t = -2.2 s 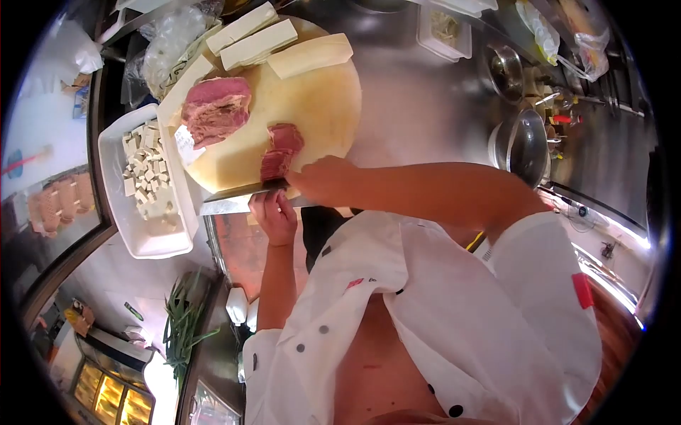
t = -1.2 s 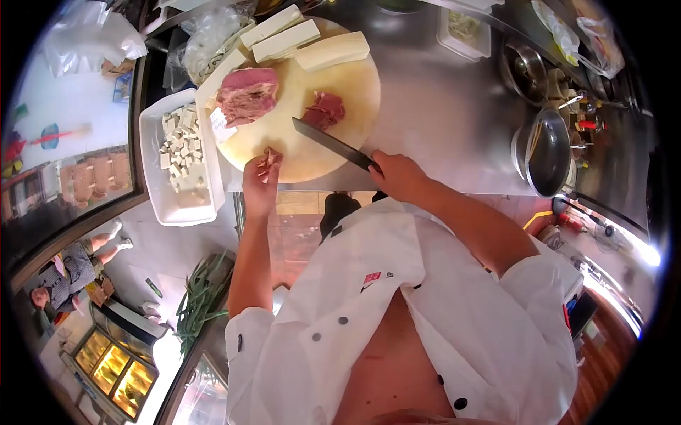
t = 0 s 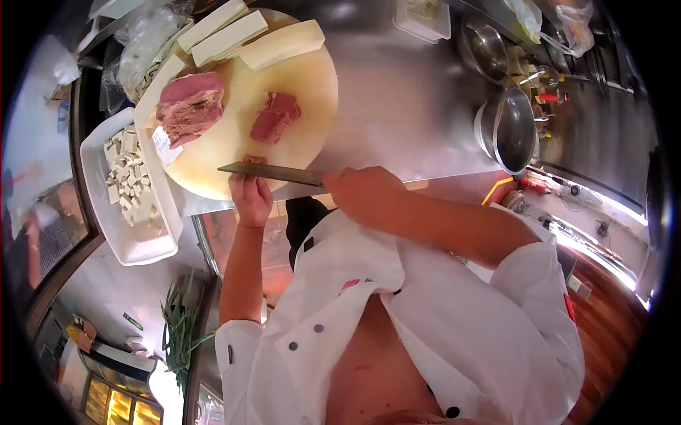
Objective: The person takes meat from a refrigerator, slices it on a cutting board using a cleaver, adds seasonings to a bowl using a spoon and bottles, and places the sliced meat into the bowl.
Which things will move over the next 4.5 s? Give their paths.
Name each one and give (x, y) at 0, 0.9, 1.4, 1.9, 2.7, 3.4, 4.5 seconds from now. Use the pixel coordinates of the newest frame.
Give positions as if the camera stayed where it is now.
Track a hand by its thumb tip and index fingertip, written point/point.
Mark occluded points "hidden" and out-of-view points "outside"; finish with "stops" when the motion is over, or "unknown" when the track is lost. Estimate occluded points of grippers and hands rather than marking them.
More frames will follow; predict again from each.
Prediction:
cleaver: (275, 173) (275, 177) (223, 165) (269, 175) (268, 175) (269, 178) (248, 176)
right hand: (345, 195)/(340, 184) (345, 197)/(336, 186) (284, 173)/(280, 166) (339, 196)/(335, 185) (343, 190)/(335, 182) (341, 190)/(336, 180) (318, 189)/(310, 179)

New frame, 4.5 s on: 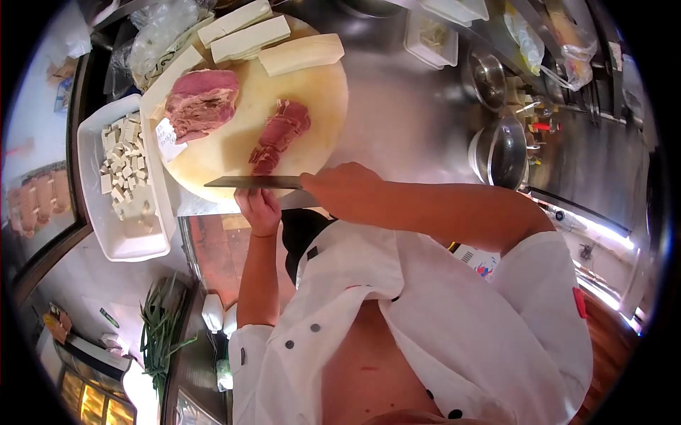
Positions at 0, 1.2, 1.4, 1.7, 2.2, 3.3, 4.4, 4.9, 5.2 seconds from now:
cleaver: (257, 182) (252, 184) (237, 183) (229, 186) (274, 188) (237, 182) (396, 157) (333, 181) (312, 179)
pile of meat slices: (284, 127) (284, 127) (284, 127) (284, 127) (284, 127) (284, 127) (307, 109) (303, 118) (303, 118)
left hand: (263, 187)/(258, 180) (265, 188)/(260, 181) (265, 186)/(260, 181) (266, 187)/(261, 183) (265, 188)/(260, 182) (266, 187)/(260, 183) (320, 124)/(293, 103) (194, 111)/(186, 109) (200, 104)/(199, 100)
right hand: (327, 201)/(319, 191) (321, 197)/(316, 186) (301, 192)/(299, 182) (287, 189)/(288, 182) (344, 202)/(342, 192) (296, 190)/(296, 182) (405, 196)/(405, 199) (374, 213)/(378, 210) (350, 210)/(355, 205)

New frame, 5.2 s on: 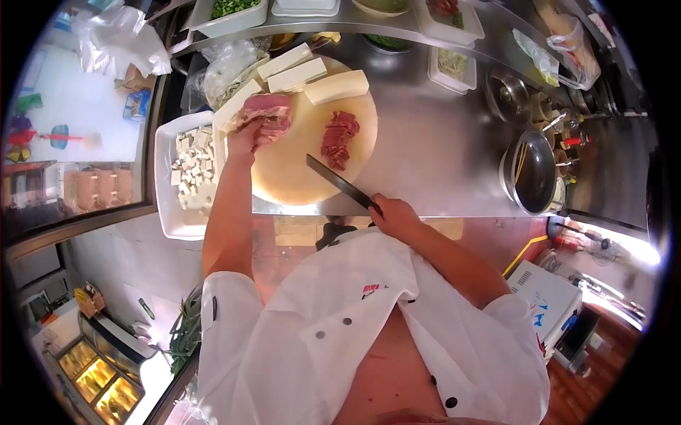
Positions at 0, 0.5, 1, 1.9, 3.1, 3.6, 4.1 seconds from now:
cleaver: (343, 184) (347, 182) (329, 173) (280, 164) (263, 155) (281, 168) (280, 165)
large chunk of meat: (266, 117) (283, 179) (288, 176) (285, 174) (276, 173) (277, 178) (273, 171)
left hand: (259, 122)/(259, 120) (271, 180)/(262, 178) (282, 177)/(281, 171) (276, 178)/(268, 167) (275, 175)/(263, 168) (277, 179)/(267, 169) (268, 165)/(259, 157)
right hand: (372, 210)/(378, 208) (375, 209)/(380, 201) (365, 203)/(366, 191) (311, 198)/(319, 194) (285, 175)/(289, 165) (316, 206)/(317, 193) (314, 195)/(314, 189)

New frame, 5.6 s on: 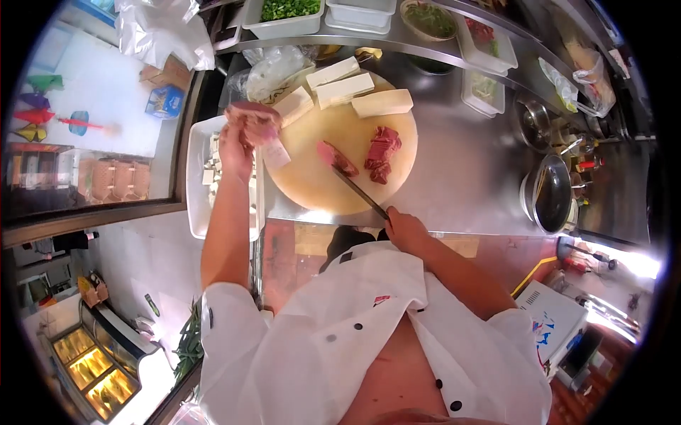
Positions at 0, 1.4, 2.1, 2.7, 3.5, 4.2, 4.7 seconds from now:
cleaver: (358, 190) (403, 219) (399, 199) (366, 182) (338, 168) (342, 171) (336, 170)
large chunk of meat: (254, 122) (318, 126) stops
thick strip of meat: (337, 158) (333, 151) (342, 183) (348, 178) stops
left hand: (237, 121)/(238, 118) (343, 154)/(332, 153) (334, 190)/(322, 175) (350, 186)/(350, 181) stops
right hand: (388, 223)/(393, 219) (431, 249)/(436, 245) (425, 229)/(430, 231) (401, 208)/(404, 210) (380, 193)/(379, 188) (384, 196)/(384, 192) (377, 196)/(376, 193)

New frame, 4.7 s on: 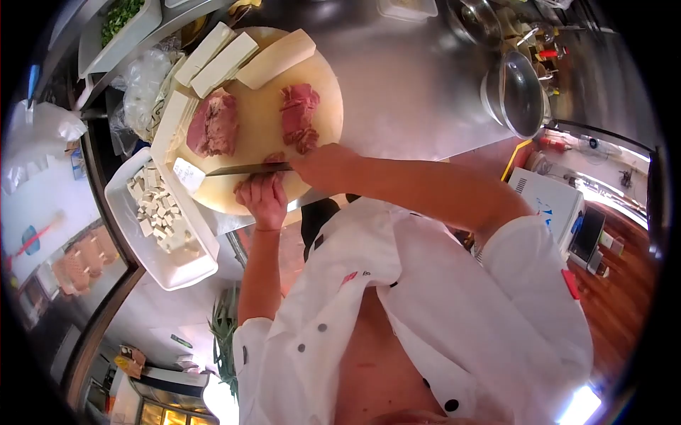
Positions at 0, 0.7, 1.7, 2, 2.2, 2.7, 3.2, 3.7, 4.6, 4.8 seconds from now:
cleaver: (251, 169) (269, 175) (265, 176) (249, 172) (274, 187) (258, 176) (278, 187) (255, 179) (272, 186) (248, 179)
thick strip of meat: (266, 174) (264, 177) (266, 178) (262, 177) (262, 177) (263, 184) (262, 179) (261, 184) (262, 179) (259, 186)
right hand: (311, 177)/(309, 172) (335, 187)/(329, 177) (327, 189)/(322, 184) (311, 180)/(306, 172) (344, 201)/(339, 191) (318, 190)/(315, 183) (344, 203)/(340, 196) (315, 190)/(310, 181) (336, 205)/(333, 197) (303, 193)/(301, 186)

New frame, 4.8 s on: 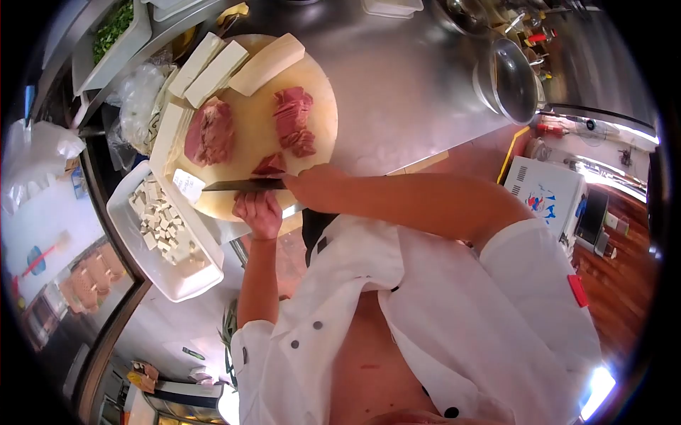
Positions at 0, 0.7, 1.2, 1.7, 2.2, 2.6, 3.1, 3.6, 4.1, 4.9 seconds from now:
cleaver: (247, 185) (263, 191) (258, 193) (240, 188) (269, 198) (240, 189) (268, 200) (232, 189) (266, 200) (256, 202)
right hand: (302, 195)/(300, 188) (329, 206)/(325, 199) (322, 204)/(318, 196) (297, 197)/(295, 190) (335, 213)/(332, 205) (297, 198)/(297, 191) (335, 213)/(332, 206) (289, 196)/(286, 189) (330, 216)/(326, 207) (316, 215)/(319, 208)

